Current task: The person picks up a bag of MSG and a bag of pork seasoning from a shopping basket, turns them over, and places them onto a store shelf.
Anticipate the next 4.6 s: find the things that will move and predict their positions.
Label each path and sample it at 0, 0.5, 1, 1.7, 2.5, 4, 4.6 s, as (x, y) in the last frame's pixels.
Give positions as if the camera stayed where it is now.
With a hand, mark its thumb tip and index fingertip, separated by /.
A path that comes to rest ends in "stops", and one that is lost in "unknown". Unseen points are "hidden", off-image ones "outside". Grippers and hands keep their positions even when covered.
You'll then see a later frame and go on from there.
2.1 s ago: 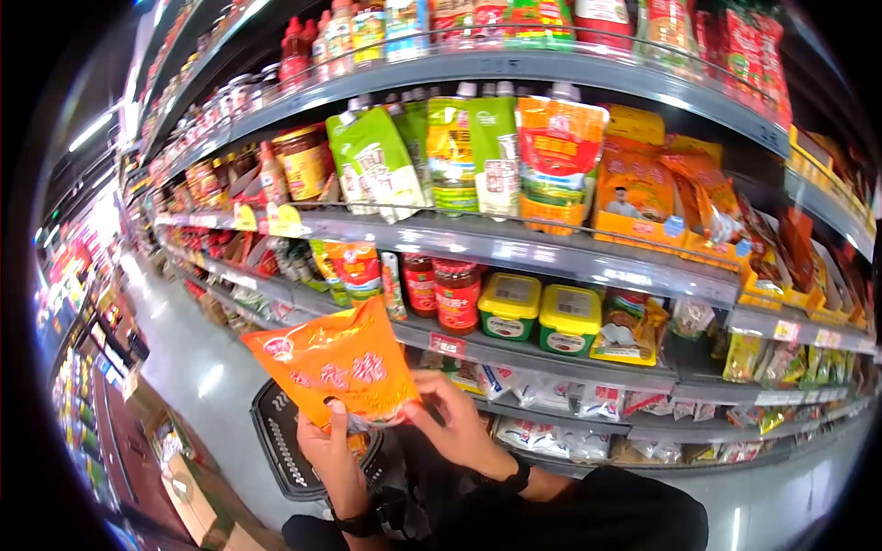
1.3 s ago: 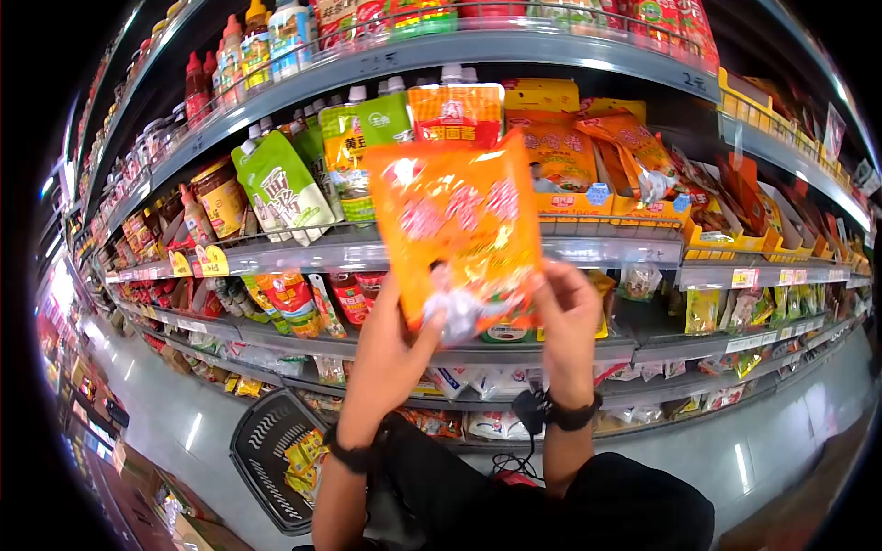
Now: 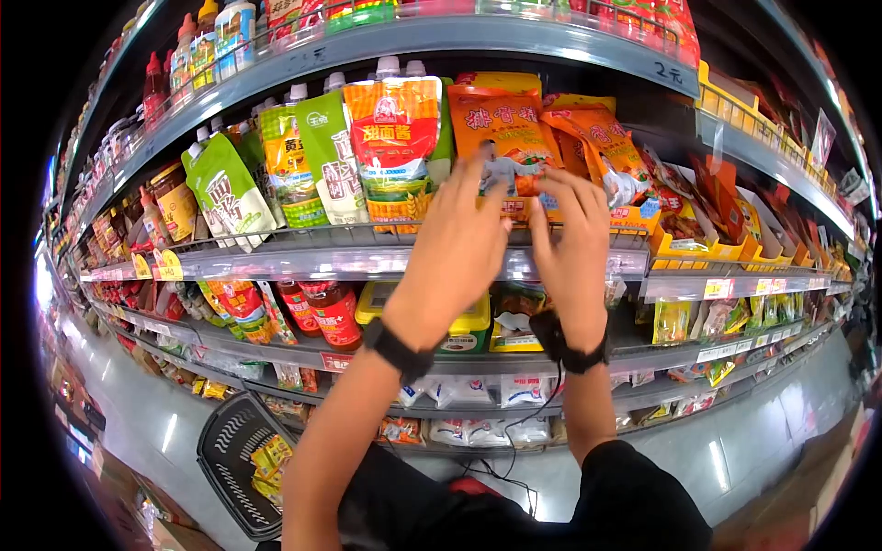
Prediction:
orange pork seasoning bag: hidden (299, 473) (299, 473) (274, 458) (224, 459) (477, 223) (612, 154)
left hand: (501, 222)/(502, 182) (304, 479)/(296, 471) (210, 471)/(216, 468) (237, 472)/(244, 472) (241, 515)/(224, 483) (456, 282)/(441, 242) (587, 179)/(577, 143)
right hand: (539, 202)/(542, 187) (283, 456)/(272, 439) (255, 459)/(258, 454) (277, 468)/(280, 468) (246, 449)/(239, 458) (618, 178)/(604, 164) (672, 153)/(646, 151)

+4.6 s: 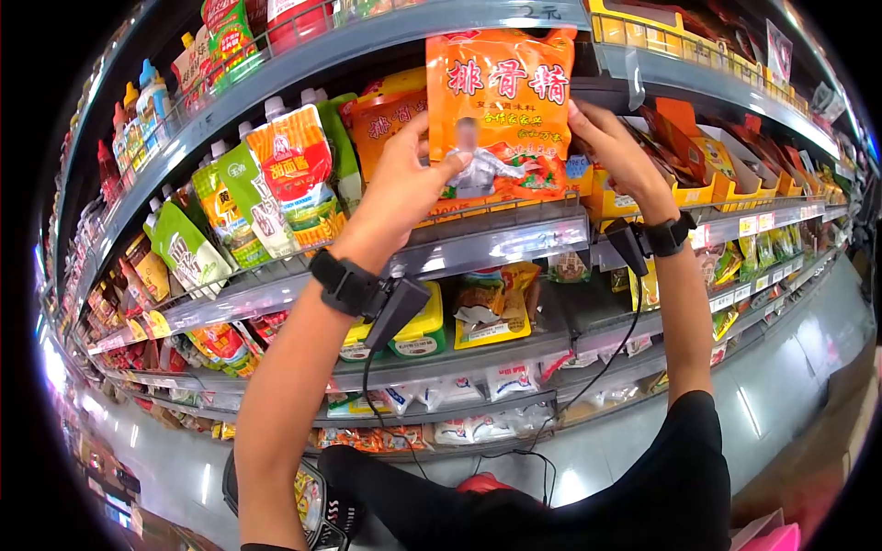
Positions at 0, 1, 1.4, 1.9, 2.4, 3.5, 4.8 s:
orange pork seasoning bag: (499, 121) (508, 100) (516, 100) (472, 119) hidden hidden hidden
white MSG bag with blue stripe: hidden hidden hidden hidden hidden (308, 512) (292, 484)
left hand: (471, 156)/(460, 121) (490, 130)/(472, 119) (486, 131)/(457, 106) (218, 243)/(294, 177) (195, 513)/(201, 464) (282, 511)/(285, 521) (293, 511)/(280, 503)
right hand: (568, 98)/(553, 106) (540, 98)/(541, 84) (545, 102)/(548, 112) (490, 295)/(482, 281) (258, 511)/(250, 501) (306, 516)/(310, 515) (309, 475)/(303, 465)

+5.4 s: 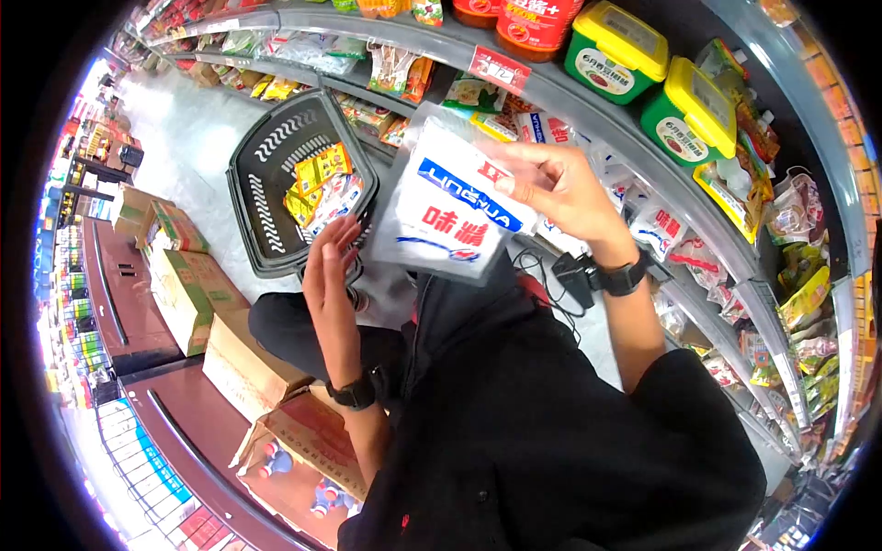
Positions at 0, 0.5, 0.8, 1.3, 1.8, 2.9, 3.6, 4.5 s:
white MSG bag with blue stripe: (452, 200) (394, 272) (339, 271) (533, 188) (604, 188) hidden hidden (605, 182)
white MSG bag with red circle and green logo: hidden hidden hidden hidden hidden (310, 214) (232, 210) (664, 288)
left hand: (334, 244)/(342, 219) (362, 273)/(380, 240) (320, 276)/(359, 249) (502, 207)/(498, 178) (592, 164)/(597, 151) (298, 196)/(301, 202) (232, 226)/(233, 212) (654, 308)/(665, 283)
right hand: (498, 191)/(482, 153) (392, 302)/(342, 230) (408, 289)/(385, 232) (548, 220)/(560, 191) (620, 161)/(628, 155) (339, 231)/(337, 222) (279, 207)/(266, 187) (672, 328)/(687, 311)

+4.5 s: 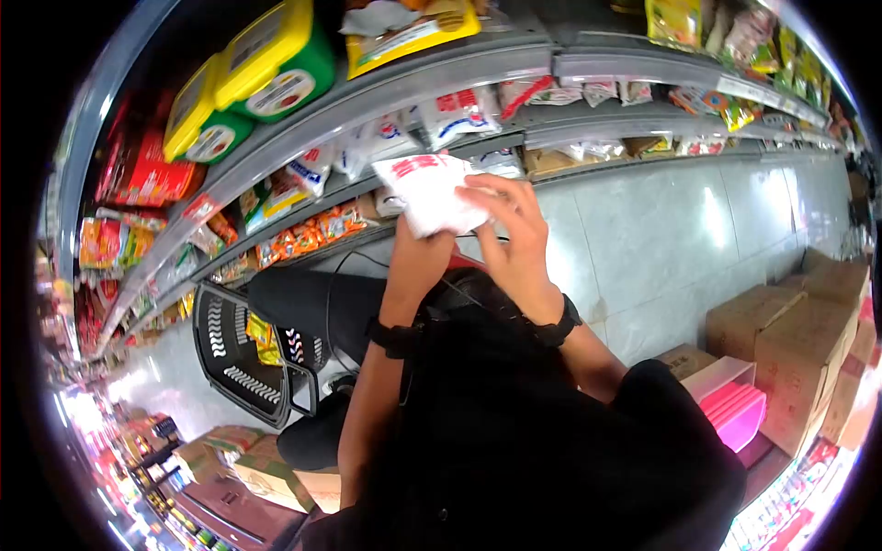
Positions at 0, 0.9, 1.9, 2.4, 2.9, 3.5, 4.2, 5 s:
white MSG bag with blue stripe: hidden hidden (221, 416) (294, 339) (271, 356) (217, 384) (197, 456) (203, 426)
left hand: (458, 213)/(448, 178) (359, 208)/(366, 192) (220, 452)/(217, 434) (276, 348)/(290, 347) (269, 357)/(274, 352) (232, 383)/(234, 382) (214, 433)/(197, 391) (212, 401)/(210, 358)
right hand: (486, 215)/(465, 190) (574, 104)/(570, 97) (207, 375)/(214, 376) (314, 333)/(318, 317) (278, 356)/(281, 349) (228, 364)/(214, 338) (265, 469)/(256, 479) (262, 418)/(245, 425)

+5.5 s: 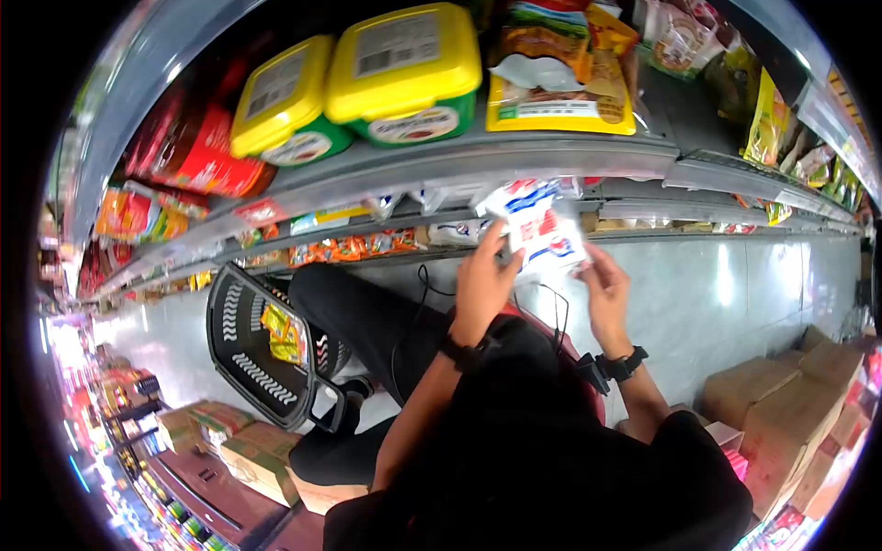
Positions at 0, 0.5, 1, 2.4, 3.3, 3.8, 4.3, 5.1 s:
white MSG bag with blue stripe: (431, 190) (431, 190) (431, 190) (431, 197) (431, 180) (428, 184) (384, 180) (384, 180)
white MSG bag with blue stripe: (537, 227) (582, 181) (541, 187) (532, 173) stops
left hand: (525, 250)/(503, 219) (576, 157)/(567, 138) (515, 187)/(513, 167) (299, 344)/(306, 319) (300, 345)/(296, 327) (292, 358)/(292, 341) (261, 436)/(256, 413) (275, 497)/(268, 490)
right hand: (583, 263)/(583, 244) (628, 139)/(614, 131) (575, 170)/(581, 154) (411, 244)/(398, 214) (454, 152)/(460, 140) (420, 153)/(430, 135) (240, 400)/(241, 417) (288, 496)/(281, 501)

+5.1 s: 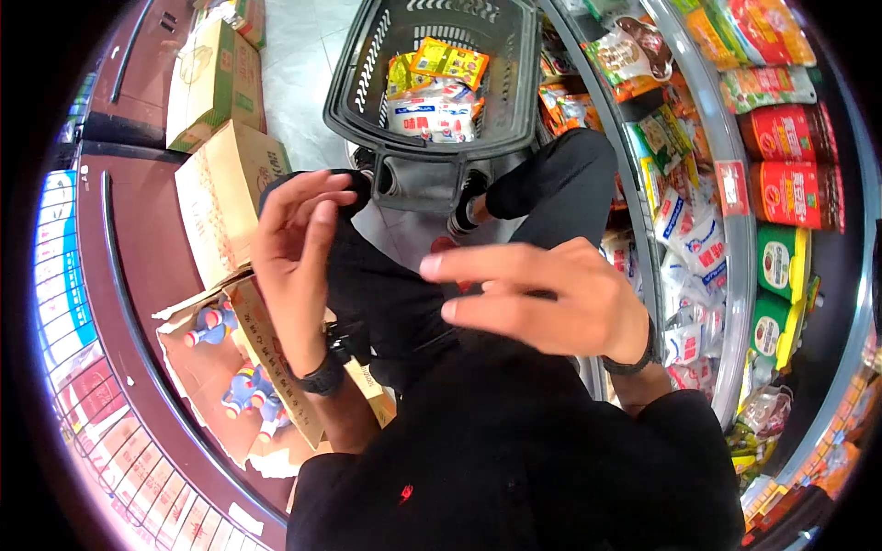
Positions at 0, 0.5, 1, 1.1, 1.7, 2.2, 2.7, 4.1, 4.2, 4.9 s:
white MSG bag with blue stripe: (430, 120) (430, 120) (430, 120) (430, 120) (430, 120) (430, 120) (424, 122) (719, 235) (724, 264) (698, 262)
left hand: (325, 203)/(325, 175) (297, 204)/(303, 178) (424, 273)/(425, 240) (387, 385)/(399, 294) outside (393, 36)/(398, 38) (405, 136)/(404, 145) (663, 443)/(711, 395) (662, 435)/(712, 391) (713, 248)/(718, 224)
right hand: (486, 310)/(466, 299) (438, 131)/(399, 121) (490, 491)/(447, 394) (527, 537)/(481, 475) (720, 468)/(697, 474) (427, 60)/(426, 58) (426, 100)/(425, 98) (697, 270)/(654, 230) (696, 294)/(665, 245) (706, 262)/(707, 257)

